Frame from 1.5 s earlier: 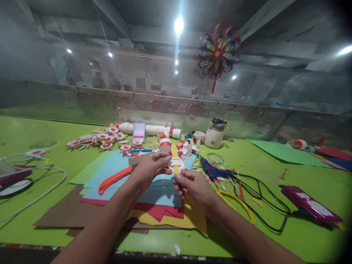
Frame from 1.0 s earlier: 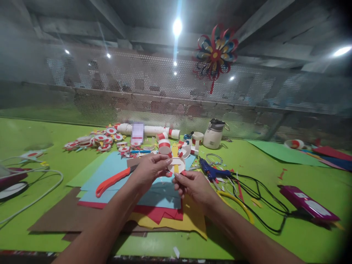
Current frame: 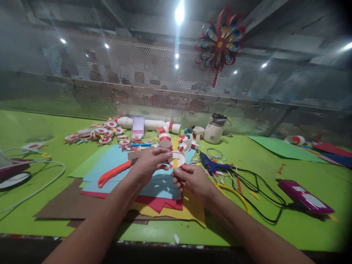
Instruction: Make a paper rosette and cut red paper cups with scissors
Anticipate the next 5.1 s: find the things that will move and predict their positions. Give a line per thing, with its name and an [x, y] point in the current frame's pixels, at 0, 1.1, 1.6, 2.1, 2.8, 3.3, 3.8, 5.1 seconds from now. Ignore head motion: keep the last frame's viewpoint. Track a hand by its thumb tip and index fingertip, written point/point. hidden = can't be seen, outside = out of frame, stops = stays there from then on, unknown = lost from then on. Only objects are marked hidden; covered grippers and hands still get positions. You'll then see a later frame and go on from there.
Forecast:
white paper cup base with pointed yellow strip: [176, 160] [174, 159] [176, 164] [175, 169] [172, 173] [171, 178] hidden [175, 177]
white paper cup base with red center: [166, 167] [166, 167] [166, 167] [166, 167] [153, 168] [144, 169] [185, 159] [185, 156]
left hand: [174, 155]/[173, 154] [173, 153]/[170, 153] [176, 159]/[174, 160] [179, 163]/[174, 167] unknown
right hand: [174, 169]/[173, 176] [177, 164]/[177, 178] [177, 159]/[182, 167] [180, 164]/[183, 171] [175, 168]/[178, 174] [176, 169]/[181, 174] [180, 167]/[180, 147] [192, 157]/[184, 146]

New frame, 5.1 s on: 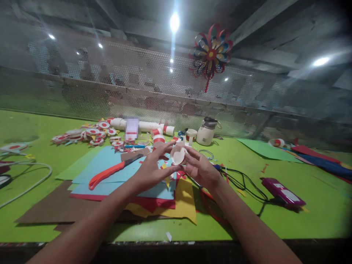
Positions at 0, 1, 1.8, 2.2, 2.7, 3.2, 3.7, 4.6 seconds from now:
left hand: [177, 167]/[176, 144] [177, 169]/[177, 144] [169, 170]/[170, 144] [171, 173]/[172, 147] [173, 171]/[174, 147] [174, 169]/[174, 147] [173, 170]/[172, 147] [175, 173]/[177, 148]
right hand: [184, 157]/[177, 147] [179, 160]/[176, 146] [189, 157]/[189, 149] [187, 159]/[184, 154] [180, 162]/[179, 150] [178, 163]/[176, 152] [182, 161]/[180, 152] [177, 162]/[177, 148]

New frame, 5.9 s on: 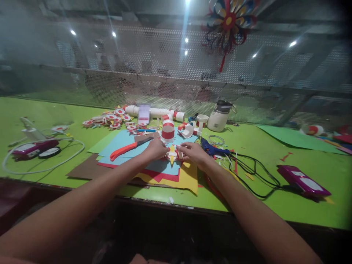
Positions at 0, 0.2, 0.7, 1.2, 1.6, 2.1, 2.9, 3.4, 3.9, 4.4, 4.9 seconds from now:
white paper cup base with pointed yellow strip: [172, 155] [173, 154] [174, 152] [173, 147] [172, 145] [172, 146] [171, 144] stops
white paper cup base with red center: [180, 153] [180, 152] [182, 147] [182, 142] [181, 141] [182, 140] [180, 136] [175, 139] [176, 141] stops
left hand: [167, 152]/[167, 157] [169, 152]/[169, 153] [171, 148]/[169, 147] [168, 145]/[170, 145] [166, 140]/[173, 142] [165, 140]/[171, 140] [168, 140]/[170, 139] [167, 141]/[172, 137] [168, 143]/[172, 137] stops
right hand: [176, 147]/[177, 149] [176, 145]/[178, 149] [181, 141]/[181, 142] [184, 137]/[180, 137] [183, 136]/[180, 137] [184, 135]/[180, 135] [178, 135]/[177, 129] [173, 144]/[170, 131] [175, 148]/[170, 131] [175, 150]/[172, 136] [173, 150]/[172, 136]

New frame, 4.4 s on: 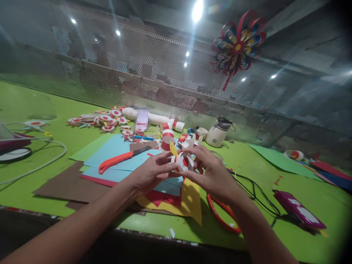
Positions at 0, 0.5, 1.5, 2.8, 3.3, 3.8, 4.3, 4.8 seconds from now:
white paper cup base with pointed yellow strip: [175, 160] [176, 160] [176, 165] [174, 167] stops
white paper cup base with red center: [185, 163] [185, 162] [180, 163] [177, 163] stops
left hand: [178, 164]/[185, 152] [177, 165]/[182, 154] [176, 159]/[183, 157] [173, 156]/[178, 160] [173, 155]/[178, 159] [172, 156]/[179, 162] [173, 157]/[179, 160] [172, 156]/[176, 160]
right hand: [183, 171]/[181, 154] [181, 172]/[181, 154] [183, 167]/[179, 156] [179, 162]/[179, 159] [178, 167]/[178, 163] [179, 169]/[180, 173] stops

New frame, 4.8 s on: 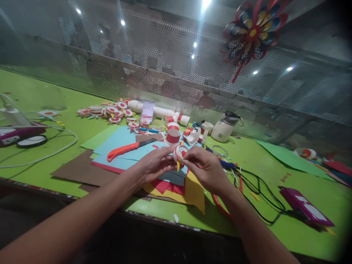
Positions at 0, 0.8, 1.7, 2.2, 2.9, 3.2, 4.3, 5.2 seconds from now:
white paper cup base with pointed yellow strip: [178, 157] [180, 149] [182, 150] [184, 149] [183, 145] [183, 146] [179, 147] [178, 146]
left hand: [177, 147]/[182, 151] [182, 152]/[184, 144] [182, 149]/[186, 149] [186, 156]/[188, 155] [185, 155]/[184, 149] [186, 155]/[184, 146] [185, 154]/[182, 147] [180, 148]/[181, 143]
right hand: [184, 161]/[184, 165] [180, 165]/[178, 170] [190, 151]/[184, 153] [189, 153]/[187, 151] [194, 155]/[190, 143] [193, 156]/[191, 144] [187, 160]/[188, 152] [185, 160]/[184, 146]

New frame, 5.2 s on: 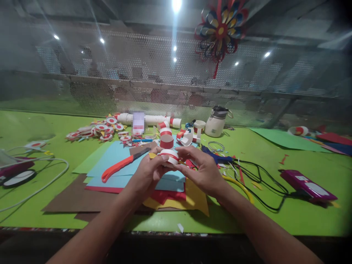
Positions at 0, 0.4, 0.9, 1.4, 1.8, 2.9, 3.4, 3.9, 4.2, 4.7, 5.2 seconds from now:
white paper cup base with pointed yellow strip: [168, 153] [168, 154] [171, 154] [170, 154] [170, 155] [172, 157] [172, 158] [169, 158] [170, 158] [170, 155] [173, 161]
left hand: [169, 155]/[170, 150] [167, 153]/[171, 153] [169, 154]/[174, 154] [167, 154]/[173, 154] [167, 154]/[172, 154] [170, 154]/[176, 156] [170, 153]/[175, 155] [170, 151]/[176, 154] [171, 152]/[177, 154] [175, 157]/[175, 154] [177, 160]/[176, 155]
right hand: [177, 166]/[174, 152] [179, 164]/[174, 153] [176, 165]/[172, 154] [179, 162]/[174, 154] [180, 161]/[178, 158] [180, 158]/[183, 162] [180, 159]/[181, 163] [175, 160]/[174, 159] [175, 161]/[176, 162] [179, 156]/[177, 158] [182, 154]/[180, 161]

